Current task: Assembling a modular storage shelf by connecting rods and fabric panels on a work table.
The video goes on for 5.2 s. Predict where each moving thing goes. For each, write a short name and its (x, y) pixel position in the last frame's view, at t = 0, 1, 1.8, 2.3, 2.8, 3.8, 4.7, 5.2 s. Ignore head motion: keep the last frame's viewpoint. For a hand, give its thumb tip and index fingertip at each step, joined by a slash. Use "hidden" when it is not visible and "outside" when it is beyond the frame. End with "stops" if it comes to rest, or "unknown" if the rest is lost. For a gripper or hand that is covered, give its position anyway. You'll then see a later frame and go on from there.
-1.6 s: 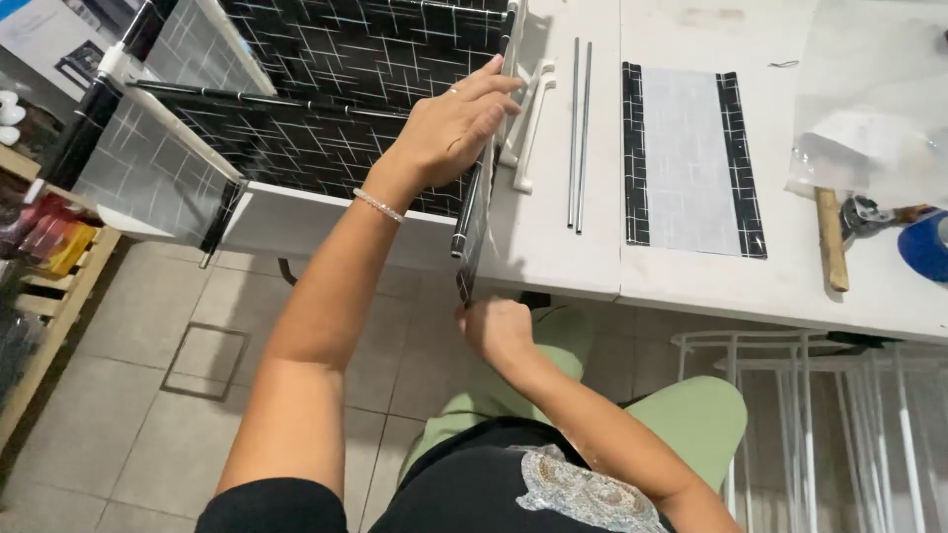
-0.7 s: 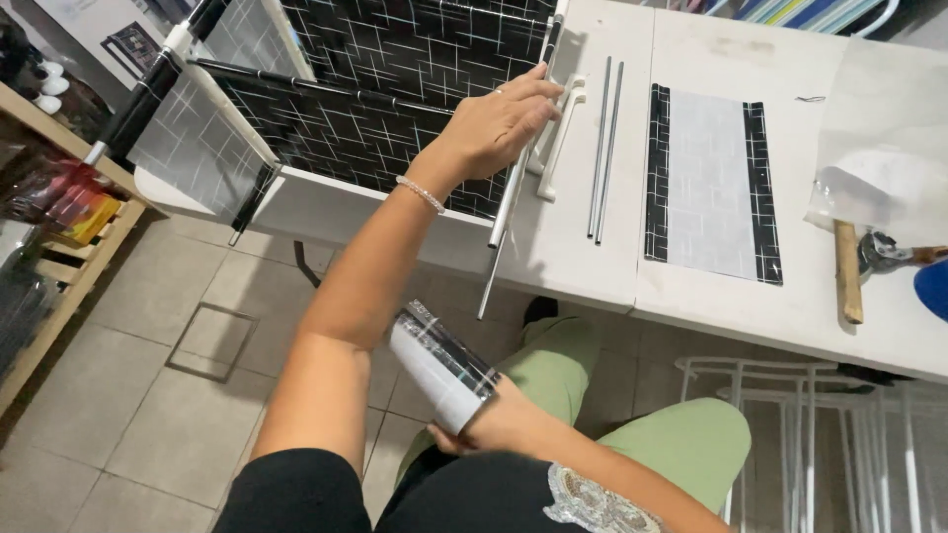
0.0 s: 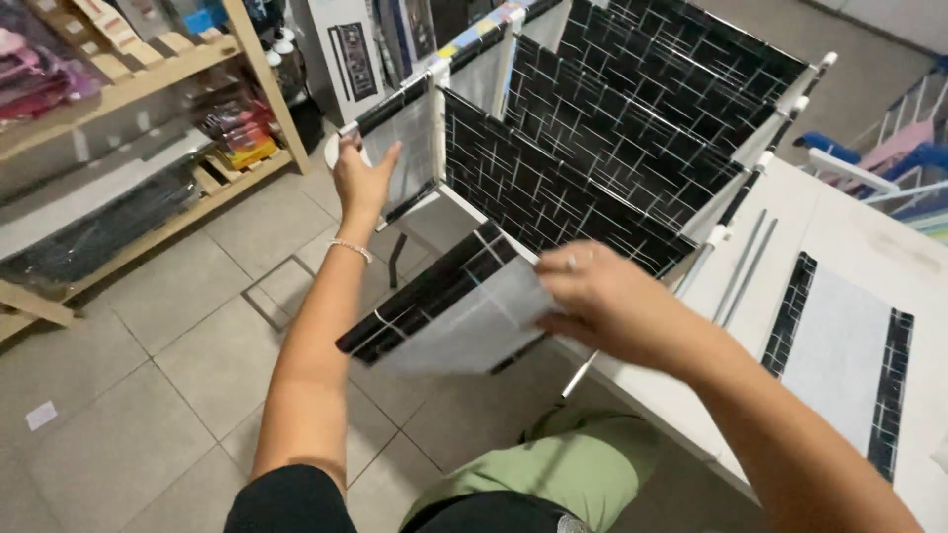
black fabric shelf rack: (592, 141) (618, 155) stops
small grey fabric panel with black edges: (452, 311) (516, 197) (536, 199) (543, 203) (547, 208) (523, 181) outside outside
small grey fabric panel with black edges: (400, 148) (396, 157) (403, 174) (401, 169) (383, 184) (339, 287) outside outside
left hand: (396, 148)/(359, 136) (385, 184)/(375, 183) (392, 241)/(379, 247) (373, 164)/(371, 167) (392, 226)/(371, 233) (335, 355)/(343, 328) outside outside/(864, 478)
right hand: (538, 316)/(531, 306) (558, 178)/(555, 177) (572, 173)/(569, 176) (571, 172)/(570, 174) (569, 172)/(569, 175) (575, 181)/(553, 155) outside outside

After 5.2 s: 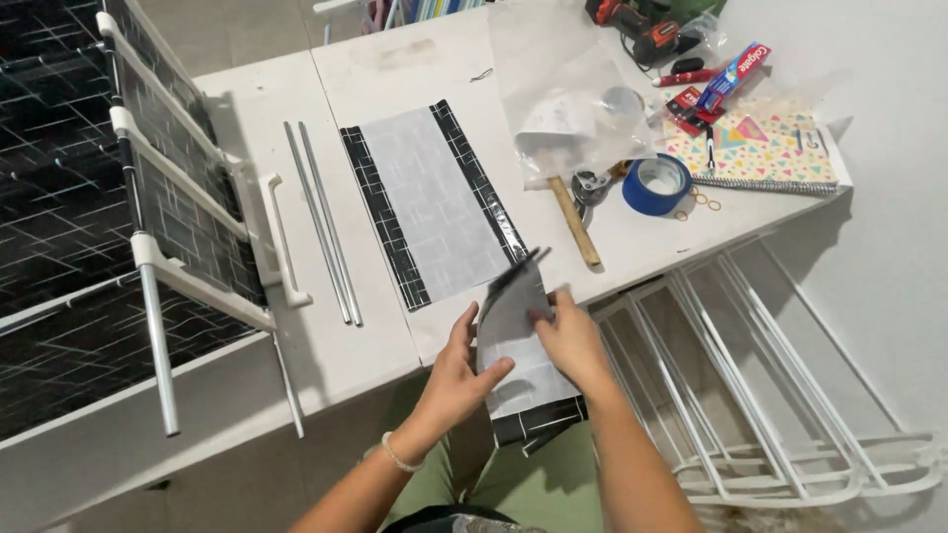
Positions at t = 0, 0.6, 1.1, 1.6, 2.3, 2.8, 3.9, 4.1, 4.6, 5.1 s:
black fabric shelf rack: (96, 222) (96, 222) (96, 222) (96, 222) (96, 222) (96, 222) outside (13, 245) outside outside
small grey fabric panel with black edges: (533, 355) (504, 242) (542, 183) (541, 169) (527, 181) (517, 182) hidden hidden hidden hidden
small grey fabric panel with black edges: (521, 348) (500, 236) (539, 182) (539, 168) (513, 183) (512, 179) (470, 225) stops
short metal rod: (157, 348) (157, 348) (157, 348) (157, 348) (157, 348) (157, 348) (157, 348) (167, 363) (191, 373) (148, 495)
wooden-handled hammer: (573, 219) (575, 197) (601, 182) (600, 172) (607, 190) stops
left hand: (507, 357)/(473, 303) (478, 221)/(468, 214) (514, 180)/(498, 169) (534, 145)/(491, 131) (514, 247)/(491, 215) (535, 248)/(523, 214) (99, 217)/(92, 217) (184, 209)/(182, 218) (182, 207)/(191, 217) (142, 196)/(153, 206)
right hand: (534, 313)/(545, 306) (576, 214)/(573, 193) (604, 198)/(593, 171) (602, 182)/(609, 177) (558, 213)/(578, 188) (551, 216)/(559, 198) (217, 287)/(174, 321) (150, 286)/(160, 312) (148, 298)/(158, 329) (112, 403)/(124, 432)

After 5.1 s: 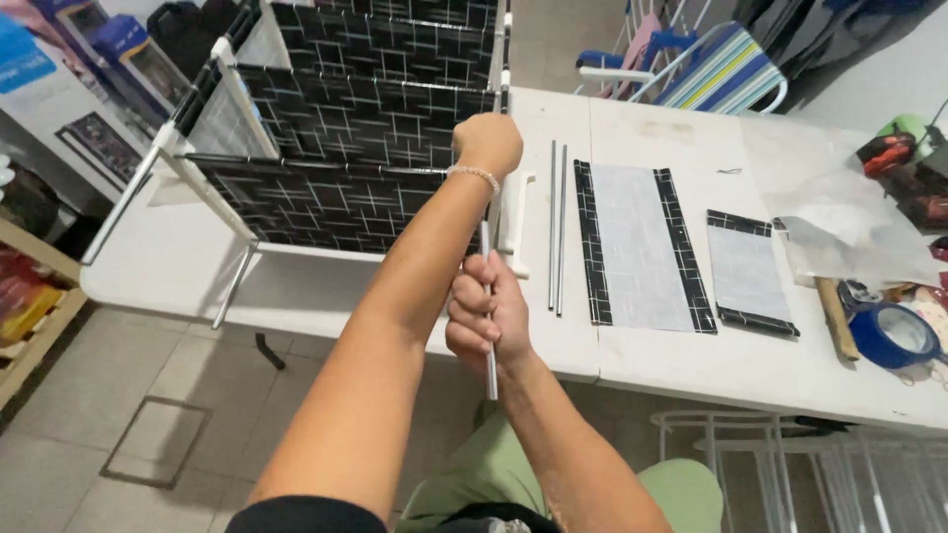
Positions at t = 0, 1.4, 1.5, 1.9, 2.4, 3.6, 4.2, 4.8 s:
black fabric shelf rack: (348, 126) (366, 140) (361, 140) (357, 149) (353, 156) (360, 152) (348, 132) (360, 134)
short metal rod: (489, 311) (532, 258) (532, 258) (532, 258) (532, 258) (532, 258) (532, 258) hidden
short metal rod: hidden (489, 330) (487, 335) (487, 353) (484, 360) (492, 363) (500, 371) (543, 273)
left hand: (504, 128)/(501, 138) (474, 270)/(460, 290) (481, 299)/(478, 305) (494, 293)/(498, 296) (492, 290)/(493, 304) (493, 287)/(497, 305) (480, 265)/(492, 284) (409, 307)/(406, 303)
right hand: (492, 241)/(498, 262) (493, 296)/(475, 300) (496, 296)/(475, 303) (494, 304)/(483, 312) (497, 295)/(489, 305) (502, 299)/(502, 317) (505, 315)/(500, 315) (536, 250)/(542, 232)

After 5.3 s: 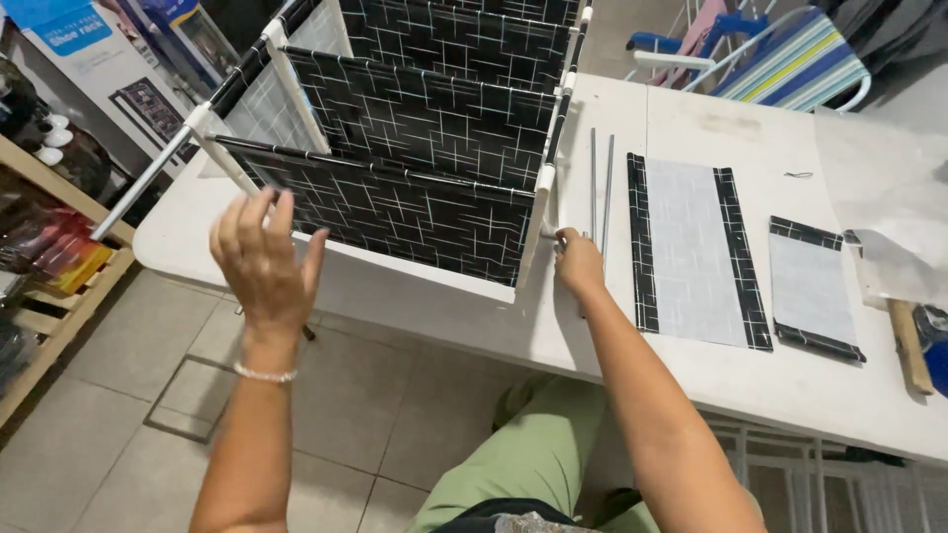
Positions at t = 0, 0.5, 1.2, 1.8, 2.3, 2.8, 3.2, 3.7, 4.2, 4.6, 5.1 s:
black fabric shelf rack: (407, 141) (414, 123) (385, 115) (372, 124) (405, 132) (378, 113) (358, 132) (359, 136) (367, 136) (374, 136) (364, 155)
short metal rod: (570, 259) (555, 281) (575, 242) (581, 256) hidden hidden hidden (562, 252) stops
short metal rod: (142, 182) (155, 186) (156, 223) (148, 247) (160, 250) (166, 331) (225, 347) (297, 331) (299, 326) (301, 343) (498, 298)
left hand: (322, 229)/(288, 193) (207, 129)/(197, 158) (153, 206)/(164, 215) (155, 236)/(170, 237) (170, 240)/(190, 236) (167, 304)/(187, 293) (204, 286)/(216, 277) (224, 253)/(228, 285) (243, 203)/(216, 186) (239, 206)/(218, 186) (222, 212)/(198, 184)
right hand: (559, 254)/(560, 235) (556, 208)/(537, 222) (572, 208)/(580, 194) (586, 217)/(591, 197) (577, 215)/(580, 212) (592, 191)/(565, 206) (563, 140)/(533, 140) (393, 279)/(374, 295) (257, 256)/(251, 277) (253, 268)/(260, 296) (491, 270)/(493, 259)

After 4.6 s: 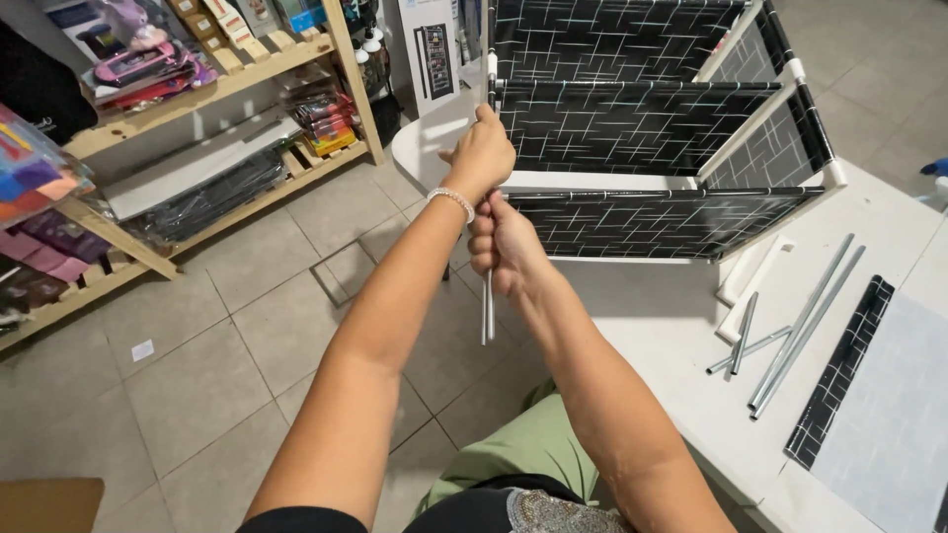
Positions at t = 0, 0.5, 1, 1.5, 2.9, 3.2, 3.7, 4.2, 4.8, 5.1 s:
black fabric shelf rack: (637, 133) (617, 147) (623, 144) (612, 143) (630, 130) (632, 130) (616, 144) (619, 132) (608, 137) (609, 135)
short metal rod: (490, 269) (658, 335) (748, 366) (739, 360) (756, 338) stops
short metal rod: (483, 308) (483, 308) (483, 308) (483, 308) (479, 309) (478, 313) (650, 336) (757, 350) stops
left hand: (495, 145)/(487, 124) (481, 144)/(476, 116) (496, 151)/(481, 112) (480, 145)/(466, 113) (497, 152)/(486, 125) (492, 156)/(483, 131) (481, 156)/(469, 125) (495, 160)/(479, 122) (478, 162)/(456, 126) (534, 144)/(526, 95)
right hand: (488, 194)/(483, 218) (665, 307)/(670, 299) (738, 331)/(750, 337) (743, 315)/(749, 312) (481, 260)/(472, 269) (478, 276)/(471, 301) (650, 321)/(649, 310) (754, 313)/(786, 308) (799, 278)/(789, 263) (811, 254)/(795, 240)

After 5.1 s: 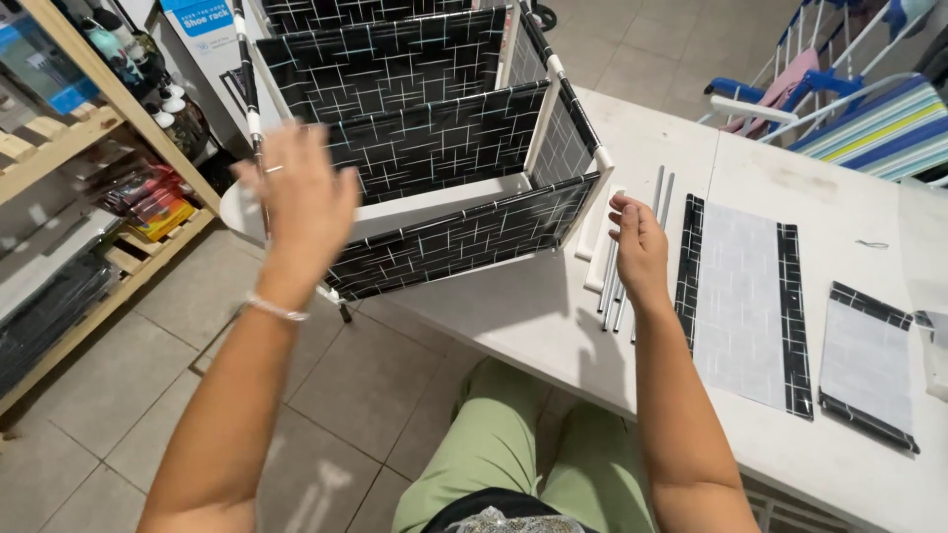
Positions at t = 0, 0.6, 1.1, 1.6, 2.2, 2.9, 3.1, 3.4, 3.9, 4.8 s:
black fabric shelf rack: (422, 148) (405, 142) (400, 146) (395, 148) (405, 156) (375, 173) (365, 177) (358, 178) (359, 178) (408, 172)
left hand: (353, 176)/(322, 130) (603, 147)/(611, 141) (596, 159)/(599, 164) (605, 160)/(600, 160) (604, 220)/(628, 198) (538, 302)/(534, 301) (546, 304)/(547, 299) (540, 311)/(548, 310) (533, 320)/(542, 315) (563, 305)/(571, 304)
right hand: (630, 205)/(616, 196) (614, 149)/(601, 177) (601, 155)/(596, 176) (601, 167)/(603, 182) (577, 229)/(578, 229) (587, 251)/(559, 266) (554, 256)/(542, 271) (526, 254)/(518, 260) (520, 256)/(518, 260) (613, 228)/(612, 225)

